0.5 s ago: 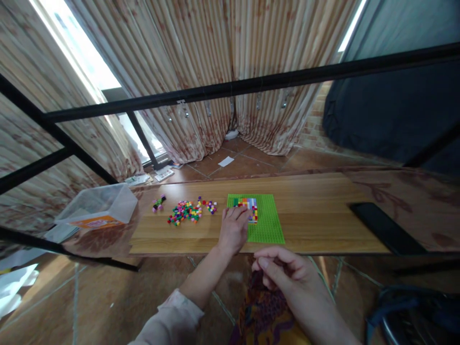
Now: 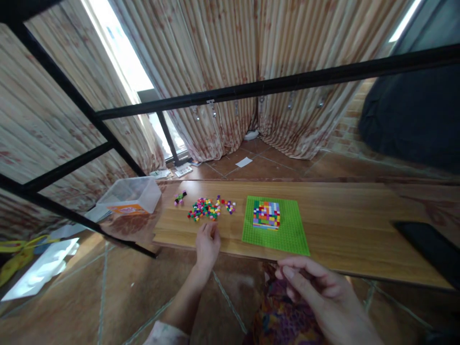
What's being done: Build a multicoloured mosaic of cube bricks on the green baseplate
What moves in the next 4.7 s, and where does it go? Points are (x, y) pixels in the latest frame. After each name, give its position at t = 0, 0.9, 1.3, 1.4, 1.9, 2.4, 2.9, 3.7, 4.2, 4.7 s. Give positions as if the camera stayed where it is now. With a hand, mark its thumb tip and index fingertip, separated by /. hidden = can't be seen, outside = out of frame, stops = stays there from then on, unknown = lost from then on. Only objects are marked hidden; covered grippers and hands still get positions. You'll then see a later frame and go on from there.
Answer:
small red cube brick: hidden (230, 227) (269, 215) (275, 218) hidden hidden hidden hidden hidden hidden
left hand: (216, 229)/(219, 225) (231, 227)/(234, 227) (268, 219)/(274, 221) (274, 218)/(279, 221) (277, 218)/(282, 221) (276, 221)/(281, 220) (274, 223)/(280, 219) (238, 236)/(242, 223) (210, 224)/(214, 218) (216, 220)/(217, 216)

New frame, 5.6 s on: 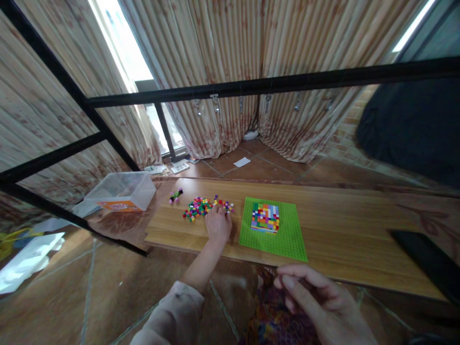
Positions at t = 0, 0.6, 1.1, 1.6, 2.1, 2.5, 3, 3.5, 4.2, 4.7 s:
small white cube brick: hidden (288, 269) (298, 273) (306, 250) (282, 225) (278, 224) (279, 226) (276, 222) (278, 217) (277, 218)
small purple cube brick: hidden hidden (293, 280) (224, 222) (219, 216) stops
left hand: (227, 214)/(226, 214) (283, 276)/(288, 273) (294, 283)/(296, 285) (226, 222)/(230, 222) (218, 218)/(221, 216) stops
right hand: (281, 278)/(276, 276) (288, 278)/(284, 273) (296, 277)/(291, 279) (308, 252)/(303, 244) (281, 225)/(281, 225) (277, 223)/(280, 225) (279, 225)/(279, 225) (276, 222)/(280, 225) (277, 216)/(278, 222) (277, 217)/(277, 223)

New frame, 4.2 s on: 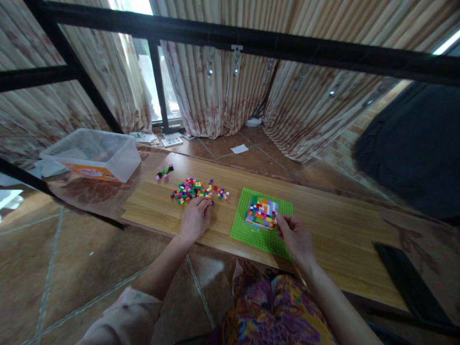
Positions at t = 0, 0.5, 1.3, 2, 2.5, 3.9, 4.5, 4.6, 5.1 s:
pile of loose multicoloured cube bricks: (194, 190) (194, 190) (194, 190) (193, 193) (193, 191) (204, 211) stops
left hand: (211, 206)/(215, 206) (211, 206)/(214, 206) (161, 204)/(165, 200) (170, 192)/(171, 181) (192, 194)/(195, 182) (174, 192)/(179, 186) (179, 193)/(184, 189) stops
right hand: (277, 215)/(275, 220) (276, 215)/(272, 221) (231, 230)/(237, 232) (211, 194)/(216, 187) (191, 190)/(192, 181) (218, 210)/(219, 208) (214, 221)/(216, 218) (215, 220)/(217, 217) (218, 216)/(218, 216)

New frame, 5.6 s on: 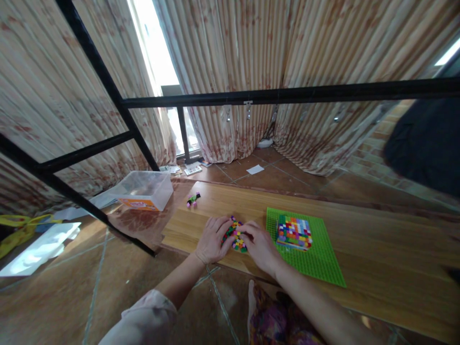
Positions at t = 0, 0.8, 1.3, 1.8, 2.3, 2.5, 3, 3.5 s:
small dark red cube brick: hidden (236, 230) (311, 245) (311, 241) (308, 241) (309, 241) (310, 240) hidden
left hand: (233, 238)/(234, 224) (231, 235)/(235, 234) (231, 232)/(233, 231) (231, 230)/(233, 228) (231, 231)/(233, 228) (231, 231)/(233, 228) (232, 231)/(233, 228) (233, 235)/(235, 232)
right hand: (241, 234)/(233, 234) (233, 229)/(234, 236) (314, 247)/(310, 243) (314, 244)/(311, 243) (313, 243)/(309, 243) (314, 245)/(307, 243) (314, 246)/(306, 245) (328, 250)/(320, 243)

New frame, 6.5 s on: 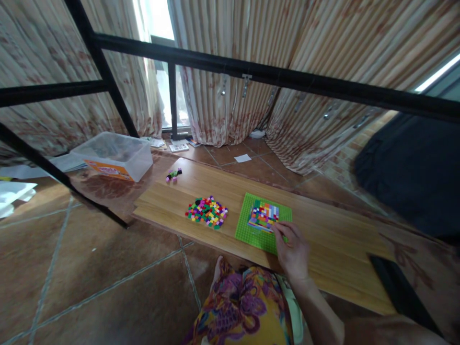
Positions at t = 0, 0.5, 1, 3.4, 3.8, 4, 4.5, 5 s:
right hand: (276, 229)/(272, 227) (276, 232)/(271, 226) (321, 244)/(307, 237) (277, 219)/(274, 220) (277, 219)/(273, 220) (288, 221)/(287, 220) (302, 230)/(305, 226) (305, 231)/(306, 228)

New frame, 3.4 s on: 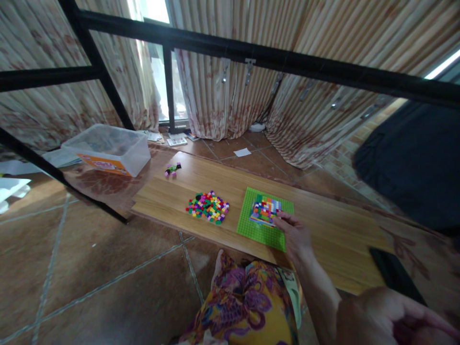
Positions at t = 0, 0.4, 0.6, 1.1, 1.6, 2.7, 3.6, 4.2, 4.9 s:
right hand: (280, 213)/(277, 215) (279, 213)/(276, 214) (290, 215)/(289, 214) (304, 224)/(307, 220) stops

